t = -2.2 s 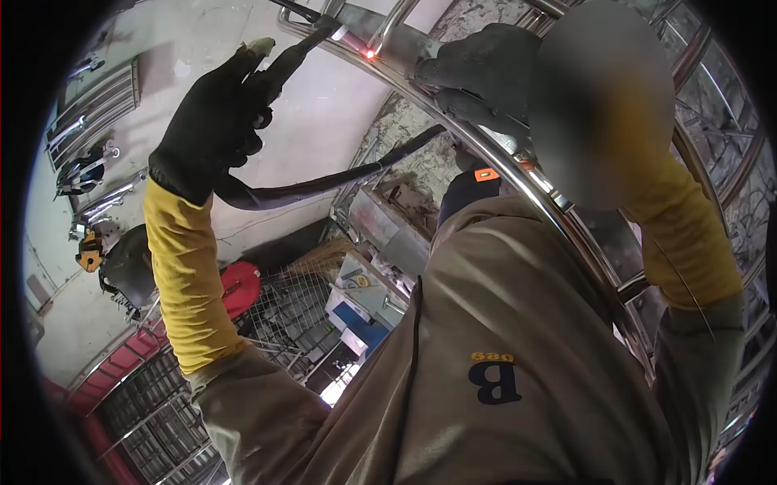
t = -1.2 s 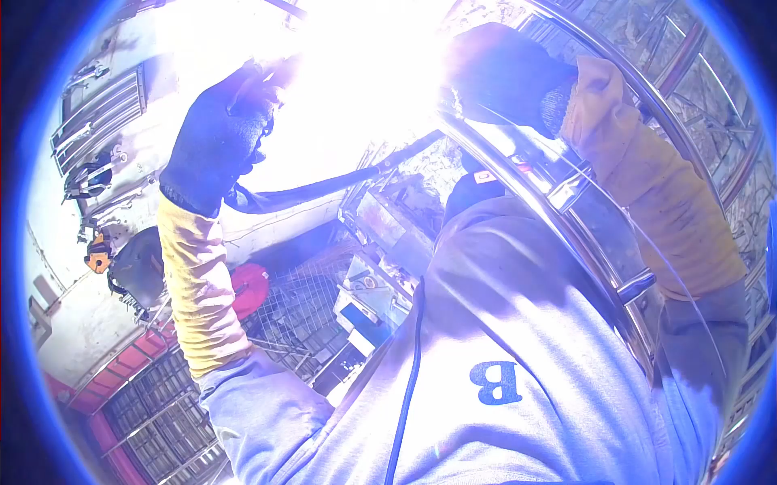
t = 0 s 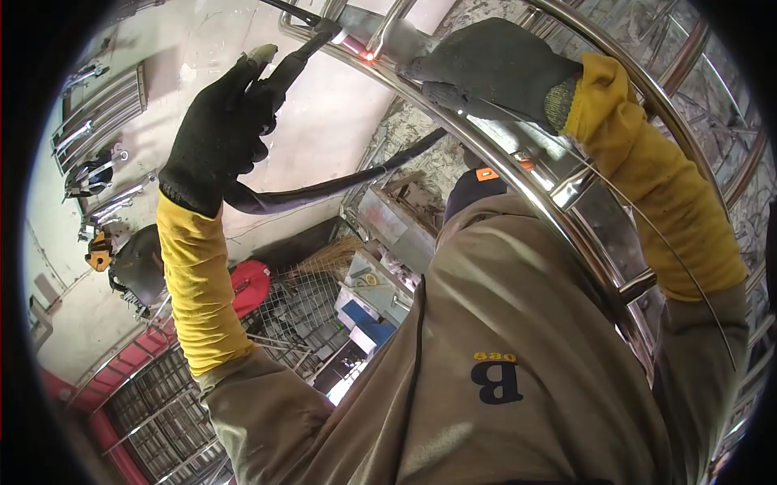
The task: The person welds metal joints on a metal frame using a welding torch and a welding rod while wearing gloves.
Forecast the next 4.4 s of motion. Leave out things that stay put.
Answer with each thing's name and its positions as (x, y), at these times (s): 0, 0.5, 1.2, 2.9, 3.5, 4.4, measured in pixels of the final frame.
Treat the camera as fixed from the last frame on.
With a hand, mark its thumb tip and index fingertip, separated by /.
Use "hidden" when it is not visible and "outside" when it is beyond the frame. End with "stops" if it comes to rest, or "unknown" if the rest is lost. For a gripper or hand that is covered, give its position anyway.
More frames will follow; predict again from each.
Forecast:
black TIG welding torch with pink nozzle: (291, 68) (292, 67) (291, 74) (291, 84) (299, 75) (290, 74)
thin metal welding rod: (588, 166) (565, 128) (595, 135) (598, 142) (599, 140) (573, 134)
left hand: (267, 87)/(277, 54) (273, 92)/(282, 56) (277, 97)/(278, 63) (291, 109)/(282, 74) (284, 100)/(285, 67) (274, 103)/(263, 59)

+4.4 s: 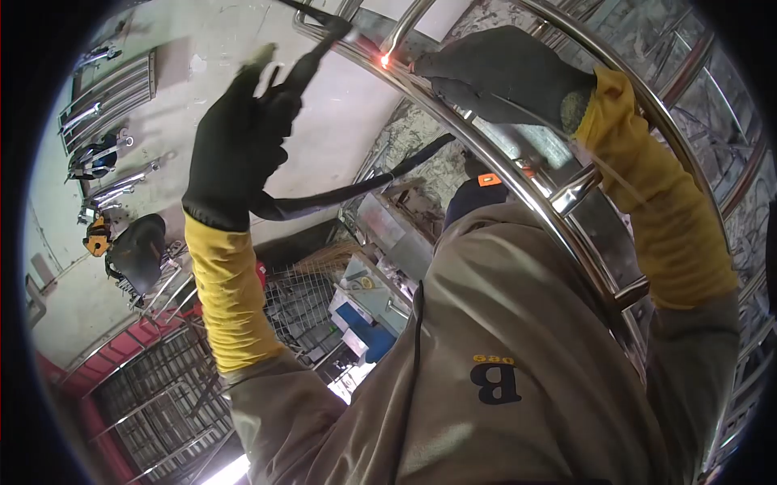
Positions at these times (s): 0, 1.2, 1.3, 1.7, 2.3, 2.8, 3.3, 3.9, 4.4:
black TIG welding torch with pink nozzle: (303, 69) (394, 233) (386, 234) (397, 262) (428, 299) (442, 303) (443, 298) (452, 297) (458, 311)
thin metal welding rod: (573, 142) (544, 73) (554, 55) (614, 159) (647, 330) (637, 418) (636, 409) (634, 375) (641, 358)
left hand: (286, 96)/(278, 53) (398, 237)/(408, 238) (399, 240)/(411, 236) (407, 268)/(415, 267) (439, 305)/(447, 309) (449, 310)/(460, 314) (453, 303)/(462, 306) (463, 303)/(472, 303) (453, 308)/(464, 301)
right hand: (441, 80)/(425, 66) (443, 70)/(445, 68) (432, 55)/(430, 52) (579, 105)/(522, 54) (661, 369)/(664, 316) (637, 367)/(638, 319) (631, 358)/(627, 322) (608, 311)/(607, 288) (613, 276)/(602, 244)

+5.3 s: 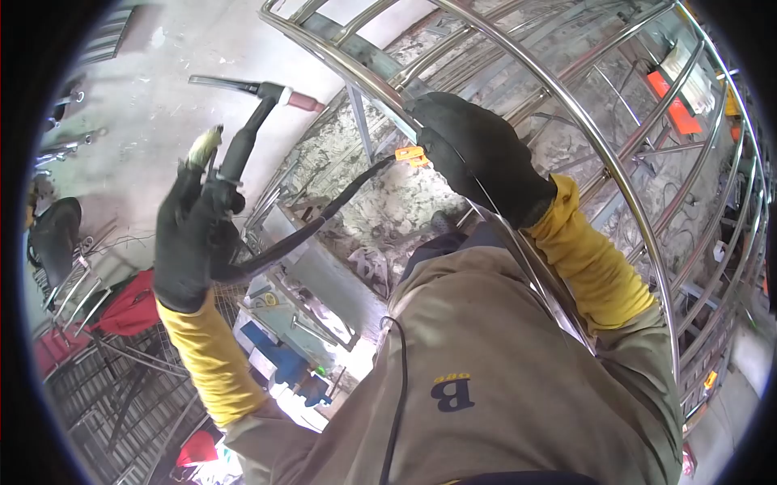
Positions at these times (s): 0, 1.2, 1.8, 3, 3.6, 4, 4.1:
black TIG welding torch with pink nozzle: (240, 148) (328, 31) (331, 32) hidden (328, 42) stops
left hand: (222, 176)/(212, 138) outside/(333, 20) (314, 0)/(328, 26) (265, 11)/(270, 21) (306, 44)/(316, 29) (304, 45)/(316, 24) (298, 43)/(315, 14)
right hand: (428, 137)/(416, 114) (428, 132)/(412, 103) (428, 136)/(411, 106) (439, 151)/(424, 119) (440, 153)/(430, 117) (451, 157)/(437, 125) (454, 164)/(437, 139)

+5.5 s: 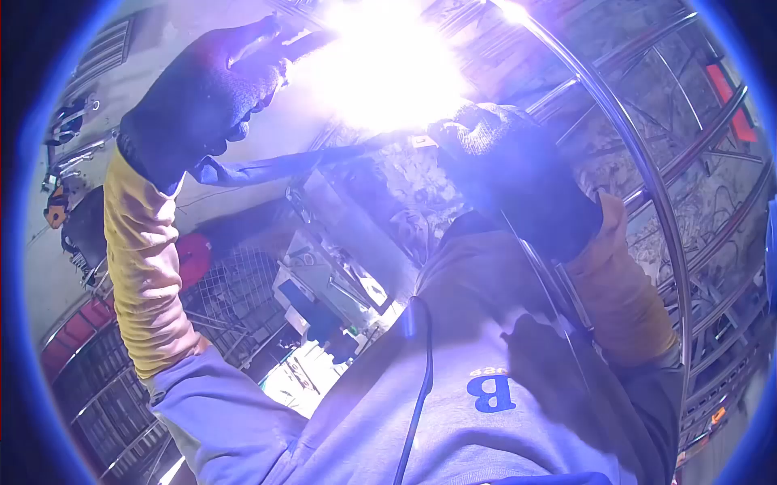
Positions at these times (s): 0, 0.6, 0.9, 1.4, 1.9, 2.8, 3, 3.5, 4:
black TIG welding torch with pink nozzle: (299, 47) (308, 49) (308, 51) (308, 54) (306, 56) (304, 59) (310, 58) stops
thin metal welding rod: (511, 228) (516, 232) (517, 233) (518, 235) (518, 233) (521, 235) stops
left hand: (282, 64)/(296, 36) (278, 64)/(288, 60) (279, 66)/(291, 58) (279, 65)/(291, 42) (273, 79)/(286, 43) (281, 79)/(297, 37) (277, 78)/(289, 42) (278, 81)/(297, 41) (277, 79)/(292, 59)
right hand: (459, 168)/(449, 145) (454, 159)/(438, 123) stops

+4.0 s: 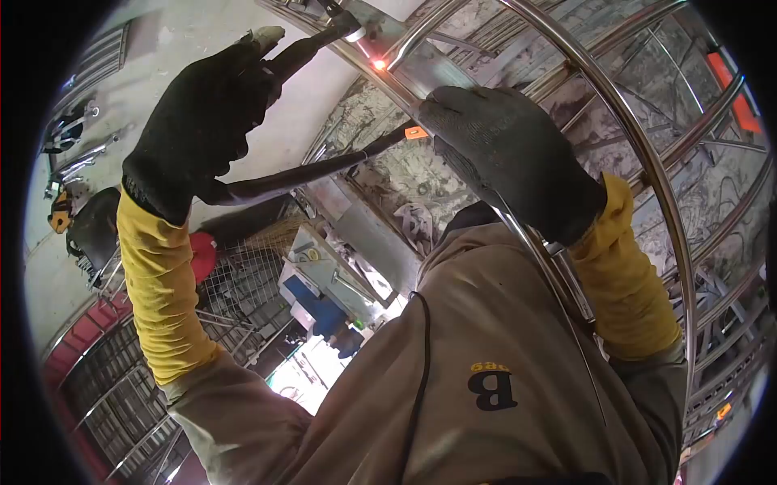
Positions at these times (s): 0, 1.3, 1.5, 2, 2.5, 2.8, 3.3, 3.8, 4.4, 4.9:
left hand: (262, 78)/(278, 57) (268, 81)/(278, 48) (269, 81)/(279, 44) (260, 90)/(275, 41) (270, 83)/(278, 45) (268, 88)/(275, 50) (272, 88)/(278, 65) (275, 98)/(282, 59) (264, 94)/(280, 52) (277, 92)/(288, 50)

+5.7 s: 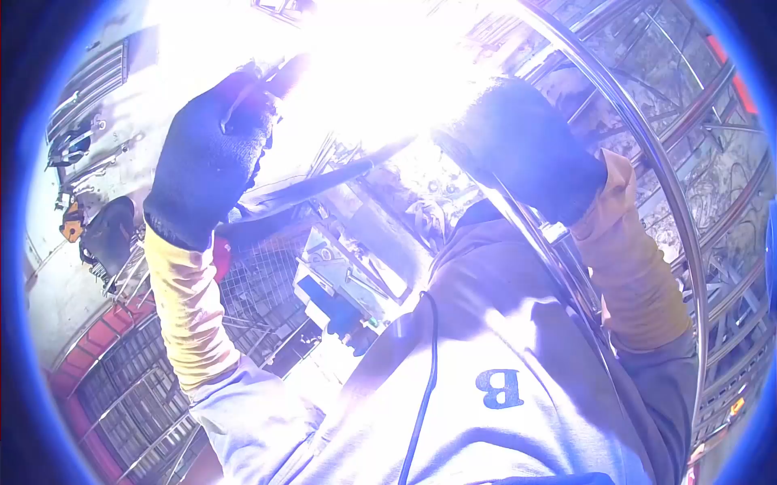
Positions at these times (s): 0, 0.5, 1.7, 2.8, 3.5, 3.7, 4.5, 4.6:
black TIG welding torch with pink nozzle: (289, 75) (288, 75) (296, 76) (300, 81) (315, 90) (311, 89) (314, 93) (317, 93)
thin metal welding rod: (521, 213) (500, 182) (497, 177) (495, 169) stops
left hand: (263, 106)/(269, 73) (265, 96)/(273, 64) (274, 104)/(280, 68) (280, 116)/(277, 81) (300, 128)/(295, 83) (296, 129)/(297, 84) (301, 132)/(294, 92) (305, 132)/(299, 80)
right hand: (485, 153)/(462, 116) (432, 125)/(415, 94) (460, 113)/(464, 102) (435, 106)/(418, 85) (441, 127)/(435, 115) (433, 116)/(421, 93) (436, 126)/(425, 104) (440, 130)/(425, 106)

